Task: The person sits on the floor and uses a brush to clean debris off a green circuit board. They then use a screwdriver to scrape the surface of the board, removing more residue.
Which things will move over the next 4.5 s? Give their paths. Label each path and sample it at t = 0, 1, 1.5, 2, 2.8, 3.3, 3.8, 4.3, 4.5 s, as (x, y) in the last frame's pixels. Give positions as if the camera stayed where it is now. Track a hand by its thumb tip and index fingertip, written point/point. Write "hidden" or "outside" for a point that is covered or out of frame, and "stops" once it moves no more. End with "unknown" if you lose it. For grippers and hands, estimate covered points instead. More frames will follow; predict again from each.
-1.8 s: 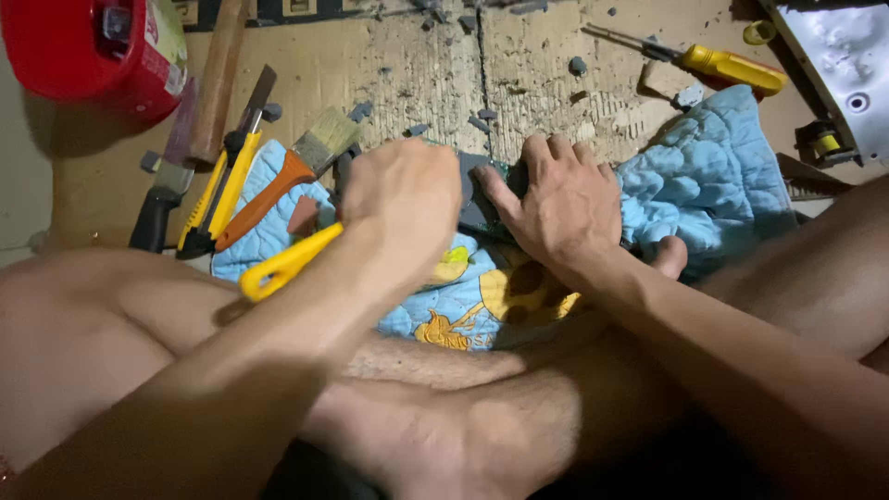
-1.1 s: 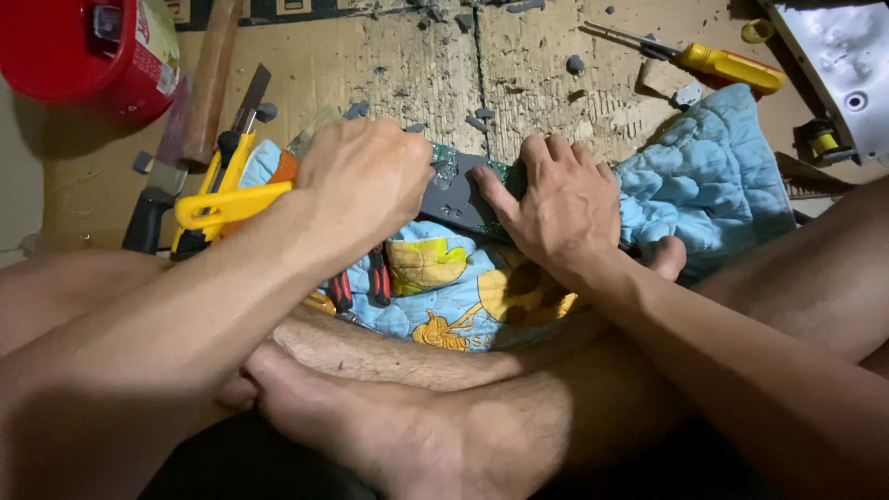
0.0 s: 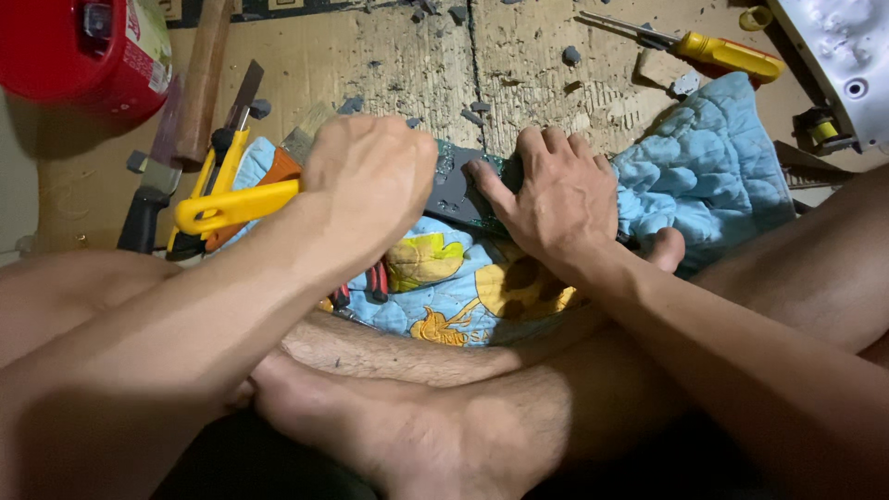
yellow-handled knife: (289, 196) (279, 201) (256, 185) (253, 194) (471, 258) (530, 169) (557, 193) (556, 184) (576, 177)
green circuit board with gray coating: (500, 192) (497, 194) (489, 197) (491, 190) (494, 197) (482, 204) stops
left hand: (407, 168)/(399, 194) (416, 180)/(406, 198) (411, 183)/(399, 185) (384, 182)/(386, 202) (477, 139)/(493, 154) (456, 195)/(437, 212) (404, 214)/(397, 205) stops
right hand: (476, 164)/(526, 167) (473, 169)/(526, 169) (471, 168)/(525, 165) (448, 199)/(458, 146) (460, 131)/(435, 174) (514, 123)/(502, 150) (506, 171)/(516, 175) (459, 160)/(470, 169) (503, 149)/(513, 150)

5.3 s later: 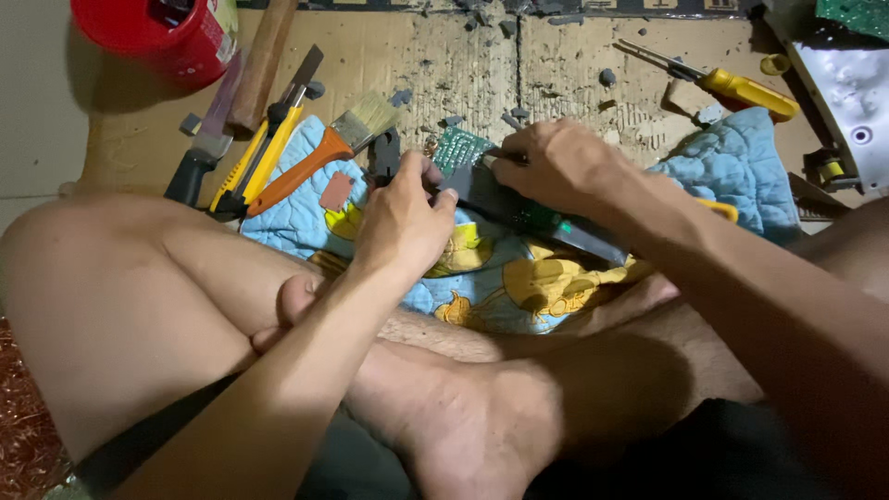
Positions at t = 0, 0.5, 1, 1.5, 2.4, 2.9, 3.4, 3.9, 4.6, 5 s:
yellow-handled knife: (611, 183) (551, 224) (327, 134) (308, 118) (325, 105) stops
small thin screwdriver: (331, 261) (331, 261) (331, 261) (331, 261) (331, 261) (369, 250) (412, 238) (459, 224) (467, 215) (480, 206)
left hand: (454, 196)/(442, 186) (491, 179)/(492, 206) (361, 150)/(337, 136) (325, 180)/(304, 162) (329, 176)/(324, 178) (365, 282)/(352, 273) (376, 225)/(368, 232) (442, 249)/(450, 236) (443, 256)/(462, 217) (461, 259)/(473, 204)
right hand: (500, 164)/(506, 159) (517, 110)/(503, 139) (490, 224)/(522, 147) (493, 227)/(528, 158) (494, 222)/(527, 152) (500, 227)/(524, 149) (475, 227)/(530, 162) (472, 218)/(533, 166) (476, 223)/(533, 167) (479, 225)/(533, 165)

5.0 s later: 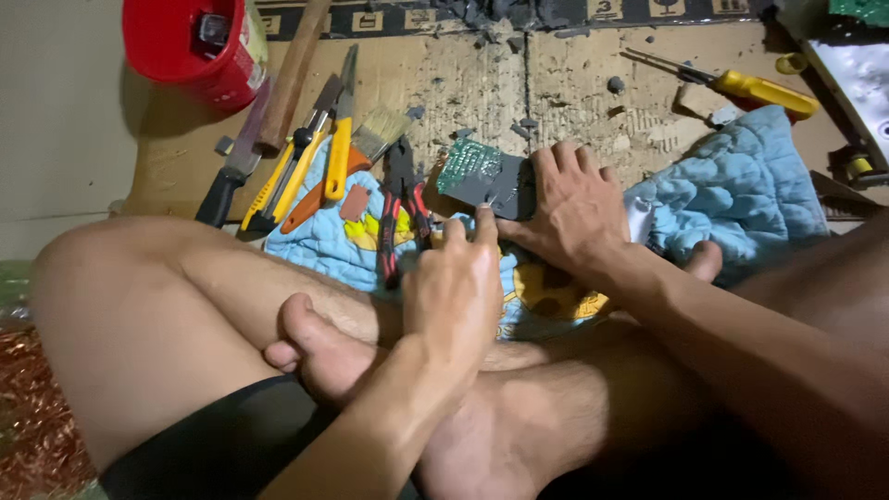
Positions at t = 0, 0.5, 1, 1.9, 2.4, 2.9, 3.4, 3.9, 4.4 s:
small thin screwdriver: (485, 210) (494, 185) (491, 176) (495, 181) (480, 190) (423, 206) (424, 209) (442, 225) (455, 219)
left hand: (469, 261)/(479, 209) (478, 238)/(488, 192) (484, 222)/(490, 184) (478, 223)/(490, 185) (470, 201)/(478, 192) (424, 214)/(428, 203) (428, 216)/(429, 204) (439, 235)/(448, 214) (436, 245)/(456, 228)
right hand: (489, 231)/(541, 172) (505, 232)/(542, 170) (507, 235)/(542, 170) (496, 229)/(543, 170) (490, 222)/(534, 159) (479, 212)/(499, 177) (479, 206)/(496, 183) (566, 137)/(588, 123) (489, 228)/(538, 167)

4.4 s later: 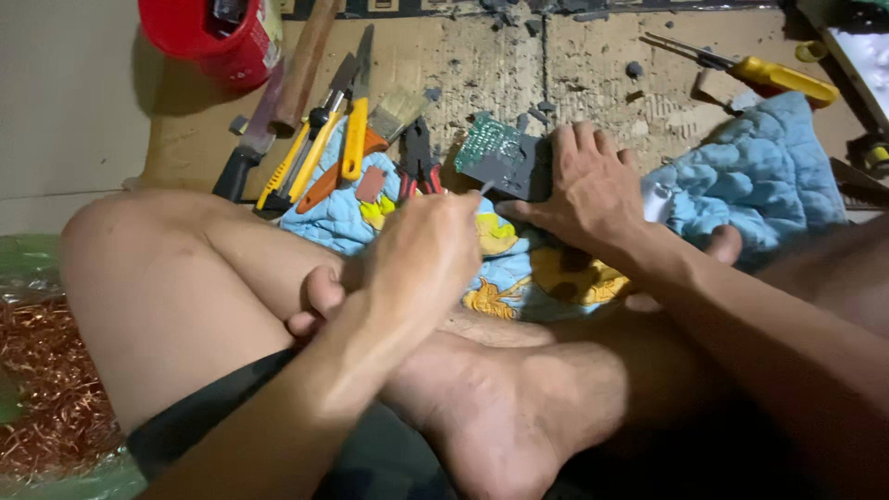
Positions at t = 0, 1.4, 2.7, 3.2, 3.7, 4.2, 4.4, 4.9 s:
green circuit board with gray coating: (553, 172) (555, 166) (555, 178) (557, 175) (589, 116) (560, 110) (494, 140) (499, 150)
small thin screwdriver: (478, 196) (471, 179) (470, 199) (483, 186) (437, 150) (399, 112) (423, 126) (532, 164)
left hand: (458, 221)/(477, 206) (451, 206)/(469, 200) (453, 228)/(467, 213) (468, 214)/(478, 192) (432, 162)/(433, 151) (397, 129)/(397, 108) (425, 138)/(422, 119) (524, 198)/(524, 180)
right hand: (506, 209)/(558, 149) (497, 198)/(556, 149) (507, 223)/(550, 161) (501, 216)/(550, 158) (522, 144)/(597, 86) (569, 38)/(557, 105) (493, 153)/(505, 182) (539, 203)/(581, 148)

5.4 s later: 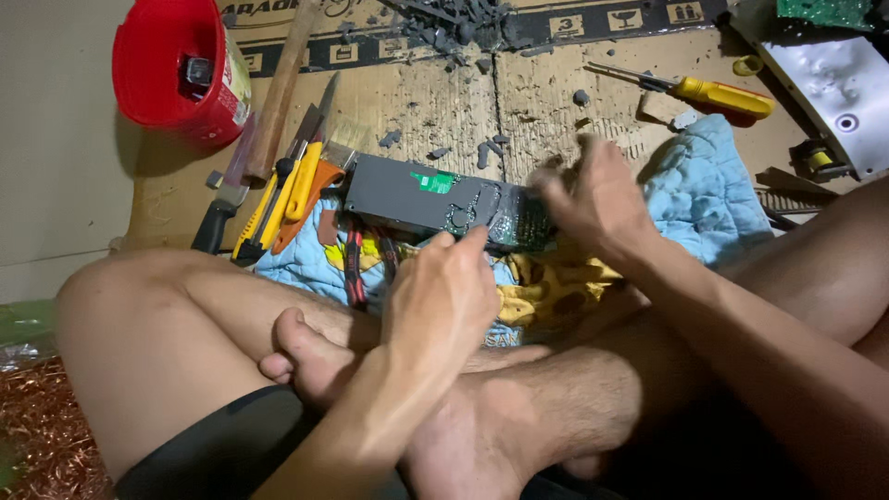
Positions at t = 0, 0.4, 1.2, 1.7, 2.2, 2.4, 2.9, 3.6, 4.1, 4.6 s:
small thin screwdriver: (485, 231) (494, 229) (504, 231) (500, 213) (492, 207) (493, 208) (496, 211) hidden hidden (508, 214)
left hand: (477, 265)/(481, 241) (486, 266)/(490, 243) (513, 275)/(506, 254) (505, 257)/(504, 228) (461, 232)/(485, 226) (489, 247)/(505, 240) (480, 244)/(496, 239) (488, 237)/(497, 233) (498, 237)/(495, 232) (501, 238)/(498, 230)
right hand: (536, 185)/(566, 156) (508, 253)/(541, 198) (510, 248)/(544, 203) (506, 240)/(538, 202) (496, 248)/(539, 207) (498, 242)/(537, 203) (494, 244)/(538, 203) (499, 245)/(538, 201) (510, 251)/(536, 209) (511, 250)/(556, 208)

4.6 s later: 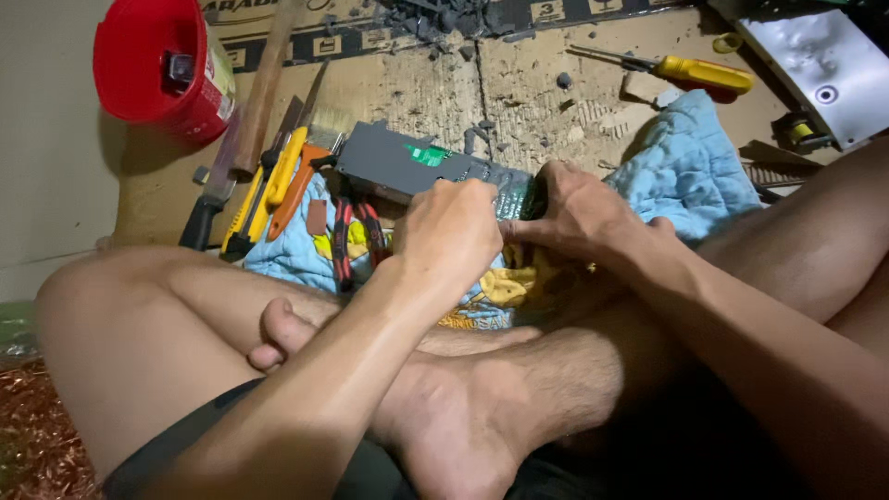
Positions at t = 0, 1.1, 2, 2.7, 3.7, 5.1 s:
left hand: (486, 218)/(484, 212) (500, 230)/(500, 233) (514, 213)/(503, 215) (512, 214)/(504, 217) (519, 230)/(514, 223) (521, 222)/(516, 227)
right hand: (499, 233)/(542, 190) (504, 216)/(536, 204) (512, 209)/(534, 215) (517, 203)/(528, 212) (529, 203)/(532, 218) (525, 218)/(527, 225)

